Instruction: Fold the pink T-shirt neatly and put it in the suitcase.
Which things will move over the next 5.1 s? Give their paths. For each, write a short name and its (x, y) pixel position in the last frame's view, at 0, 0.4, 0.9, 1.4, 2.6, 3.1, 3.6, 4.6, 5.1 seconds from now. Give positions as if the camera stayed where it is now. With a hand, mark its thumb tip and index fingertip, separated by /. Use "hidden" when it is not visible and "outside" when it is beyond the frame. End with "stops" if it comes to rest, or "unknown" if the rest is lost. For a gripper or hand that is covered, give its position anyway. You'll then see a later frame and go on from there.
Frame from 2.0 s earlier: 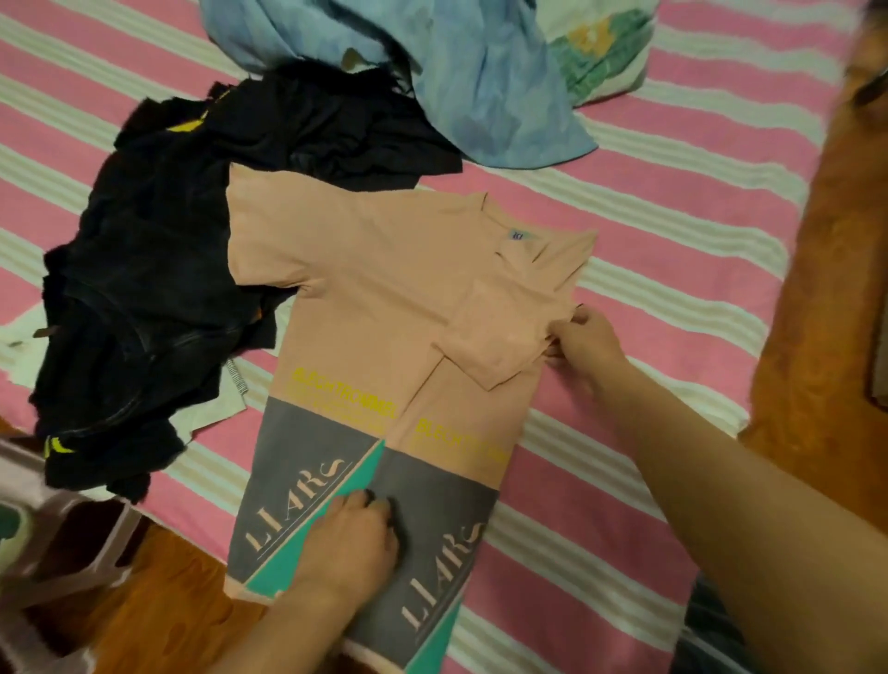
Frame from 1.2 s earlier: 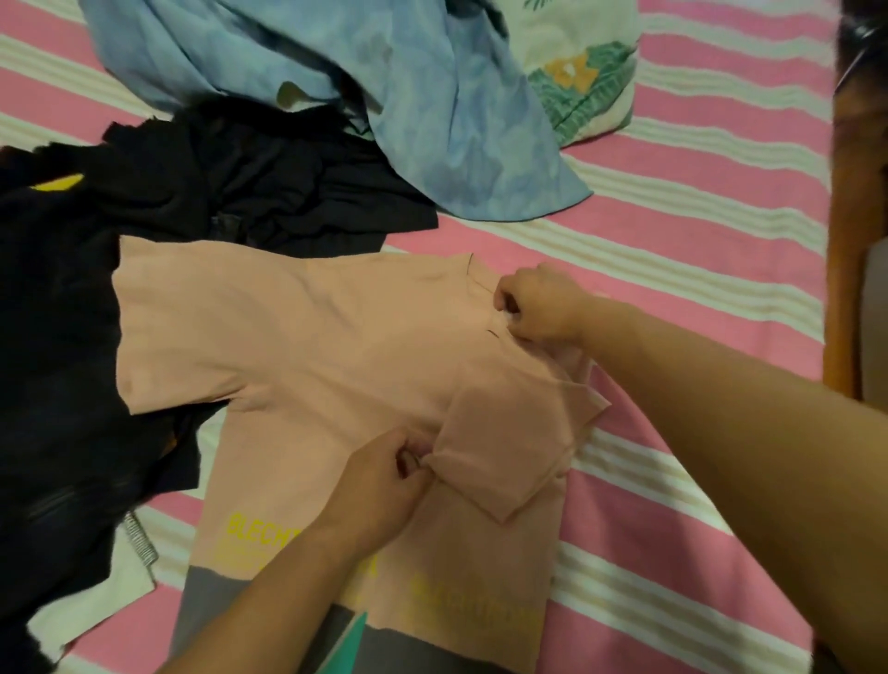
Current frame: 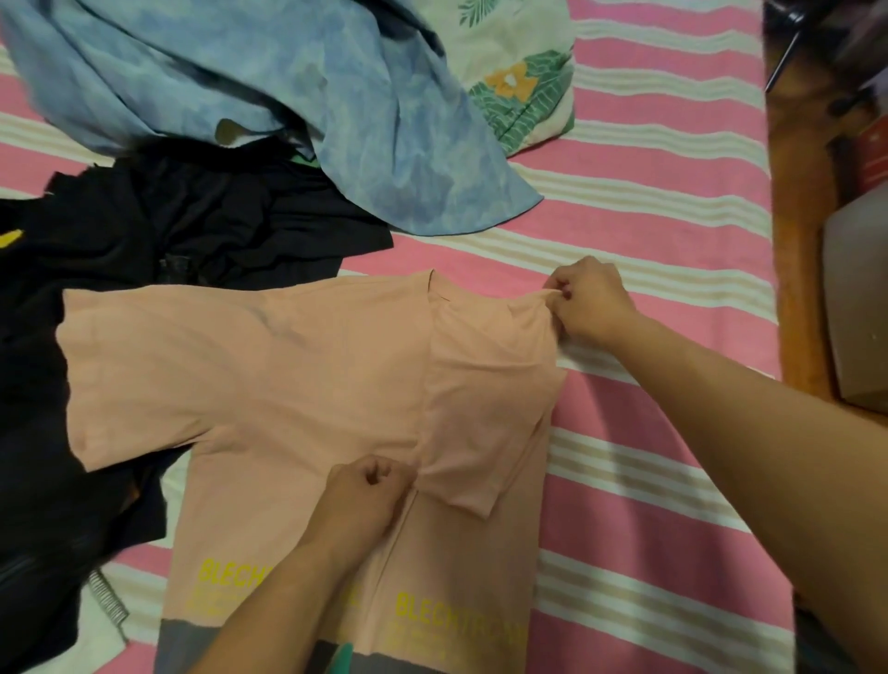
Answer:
pink printed T-shirt: (354, 424) (350, 431) (354, 450) (344, 494) (359, 653) (456, 551) (457, 556) (446, 562) (448, 551)
left hand: (416, 459)/(406, 493) (397, 483)/(389, 507) (391, 522)/(385, 493) (124, 369)/(90, 377) outside outside outside outside outside
right hand: (563, 296)/(550, 306) (542, 295)/(546, 295) (435, 397)/(438, 357) (268, 375)/(286, 351) (421, 289)/(426, 282) (619, 425)/(616, 420) (613, 524)/(609, 503) outside outside

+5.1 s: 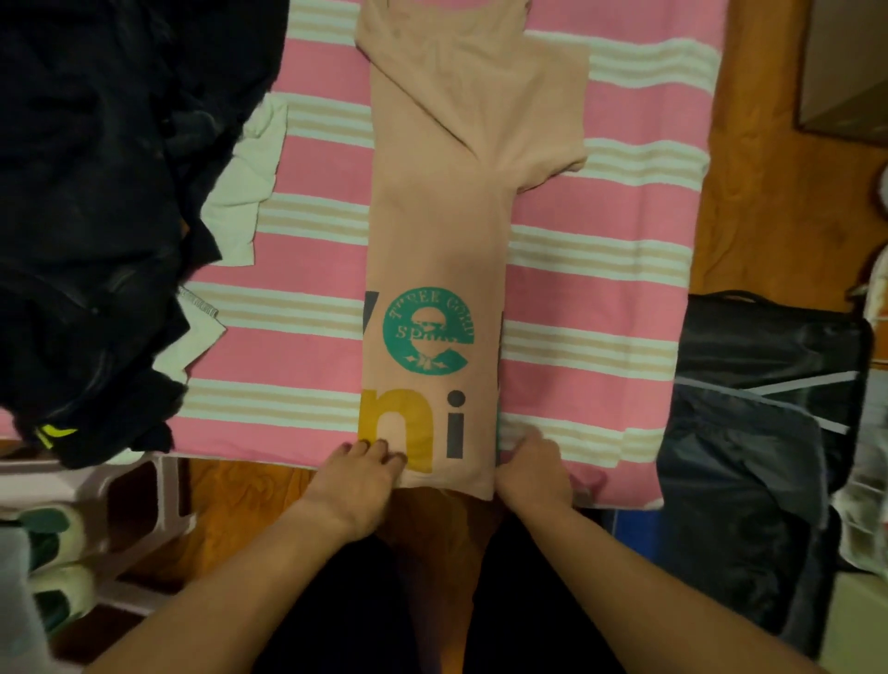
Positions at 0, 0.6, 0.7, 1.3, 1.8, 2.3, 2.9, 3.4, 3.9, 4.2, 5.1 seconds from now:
pink printed T-shirt: (441, 243) (453, 213) (451, 196) (451, 179) (470, 185) (444, 189) (444, 204) (441, 207) (441, 205) (445, 179) (437, 293)
left hand: (381, 497)/(399, 458) (433, 141)/(421, 88) (436, 127)/(423, 72) (435, 33)/outside (509, 114)/(509, 67) (426, 86)/(427, 80) (471, 199)/(486, 191) (424, 64)/(409, 51) (403, 15)/(362, 5) (397, 9)/outside (368, 240)/(364, 229)
right hand: (496, 460)/(513, 446) (555, 79)/(577, 118) (539, 86)/(544, 115) (576, 153)/(576, 143) (559, 142)/(572, 92) (526, 64)/(523, 31) (513, 60)/(510, 59) (530, 49)/(535, 42) (518, 31)/(526, 21) (516, 26)/(515, 12) (495, 259)/(491, 260)

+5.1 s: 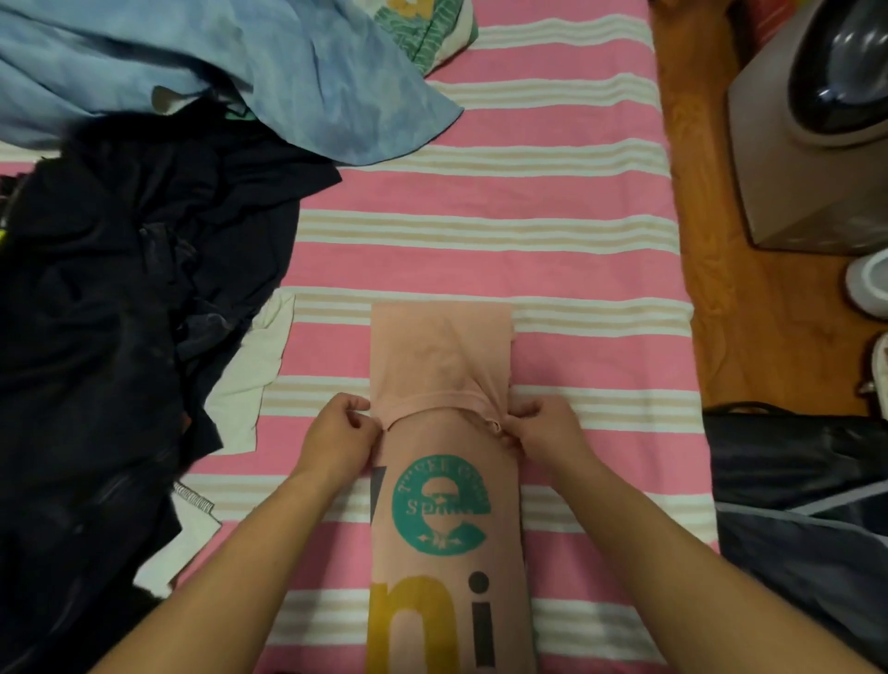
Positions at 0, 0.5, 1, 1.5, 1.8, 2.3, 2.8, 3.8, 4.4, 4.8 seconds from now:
pink printed T-shirt: (447, 466) (446, 484) (447, 562) (447, 527) (449, 540) (446, 499) (442, 585) (484, 622) outside outside
left hand: (373, 416)/(369, 404) outside/(422, 650) outside (366, 555)/(371, 541) (384, 575)/(375, 556) (388, 664)/(408, 610) (362, 513)/(366, 492) (433, 603)/(434, 528) outside outside
right hand: (504, 422)/(499, 426) outside/(486, 646) outside (518, 525)/(520, 514) (521, 574)/(519, 552) (480, 622)/(480, 564) (507, 504)/(504, 495) (502, 585)/(518, 519) outside outside

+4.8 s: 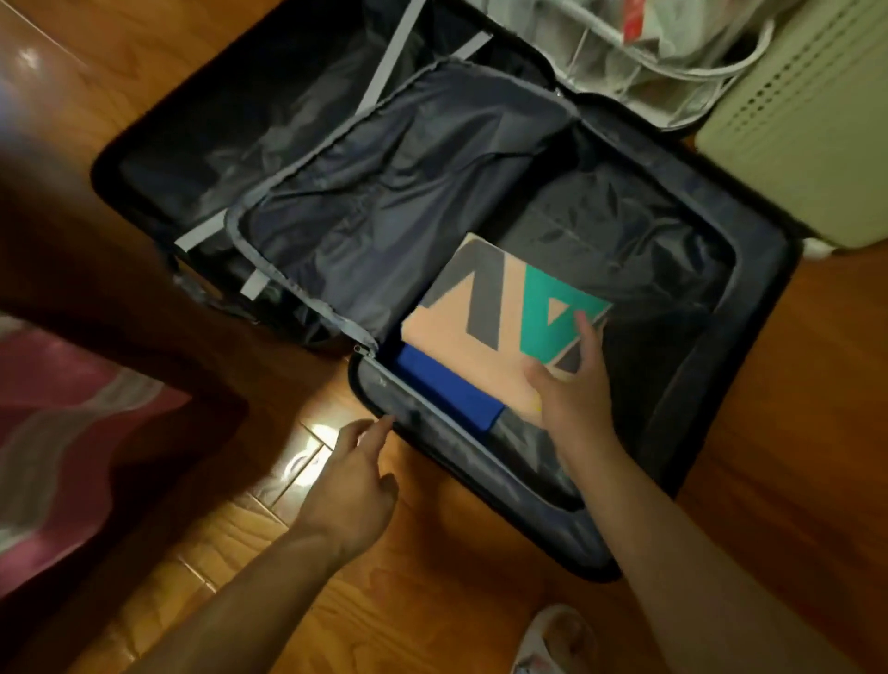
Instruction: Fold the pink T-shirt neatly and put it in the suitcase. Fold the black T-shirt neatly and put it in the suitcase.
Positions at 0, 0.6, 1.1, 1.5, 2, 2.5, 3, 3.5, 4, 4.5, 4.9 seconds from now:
pink printed T-shirt: (502, 322) (454, 359) hidden hidden hidden hidden hidden hidden hidden hidden hidden
left hand: (389, 478)/(396, 410) (360, 484)/(379, 410) unknown
right hand: (528, 369)/(575, 312) (488, 419)/(505, 370) unknown

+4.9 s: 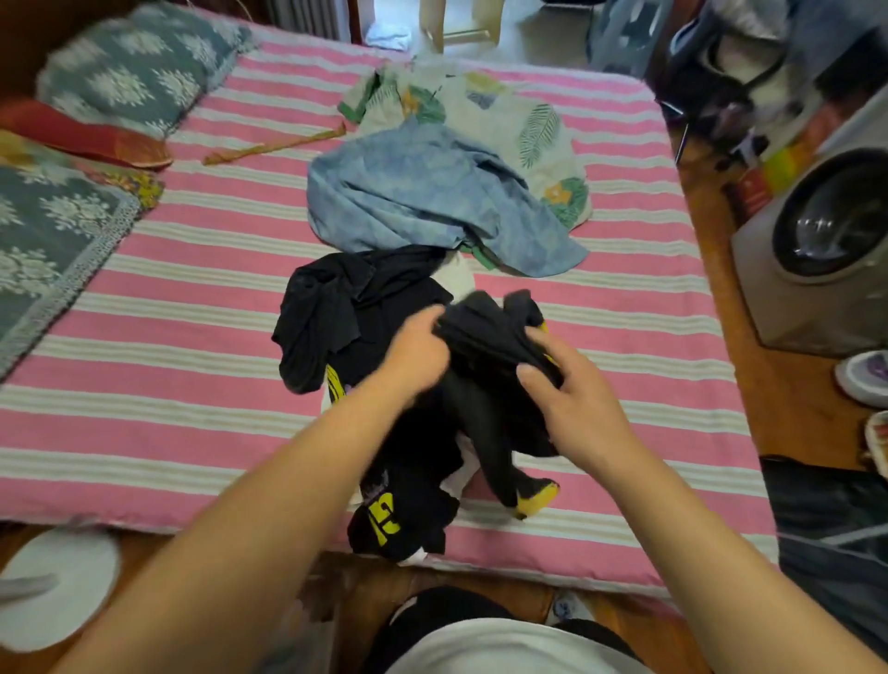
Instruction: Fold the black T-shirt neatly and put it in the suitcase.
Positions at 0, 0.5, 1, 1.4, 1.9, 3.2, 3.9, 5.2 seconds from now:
black T-shirt with yellow print: (497, 389) (300, 379) (306, 423) stops
black T-shirt with small chest logo: (409, 431) (409, 431) (409, 431) (409, 431) (481, 379) outside outside outside
left hand: (445, 338)/(464, 323) (292, 430)/(303, 384) (325, 523)/(336, 510) (423, 495)/(429, 489) (456, 428)/(476, 428) outside outside (777, 467)/(781, 464)
right hand: (517, 366)/(507, 328) (451, 473)/(449, 467) (459, 441)/(460, 440) (505, 480)/(498, 486) (556, 495)/(545, 488) outside outside outside

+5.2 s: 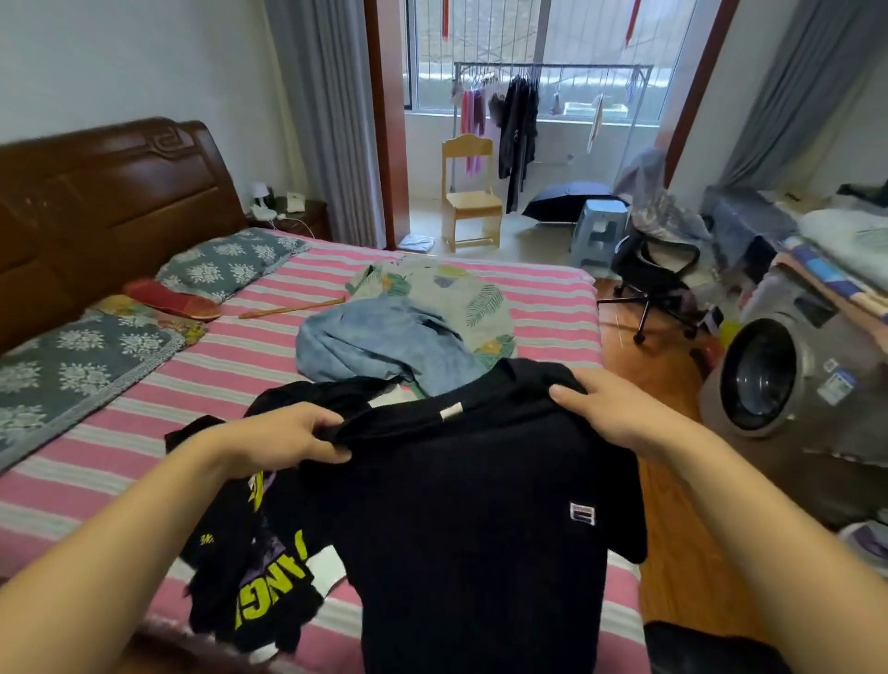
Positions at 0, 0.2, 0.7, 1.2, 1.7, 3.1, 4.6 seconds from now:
black T-shirt with small chest logo: (479, 521) (461, 481) (507, 436) (532, 477) (514, 522) (410, 456) (472, 605)
left hand: (352, 461)/(358, 461) (340, 328)/(345, 324) (444, 488)/(454, 488) (540, 366)/(556, 370) (565, 385)/(578, 391) (285, 361)/(288, 363) (480, 537)/(490, 528)
right hand: (546, 386)/(533, 389) (559, 389)/(542, 401) (565, 350)/(564, 338) (605, 358)/(605, 329) (579, 438)/(556, 435) (590, 339)/(565, 327) (477, 530)/(471, 502)

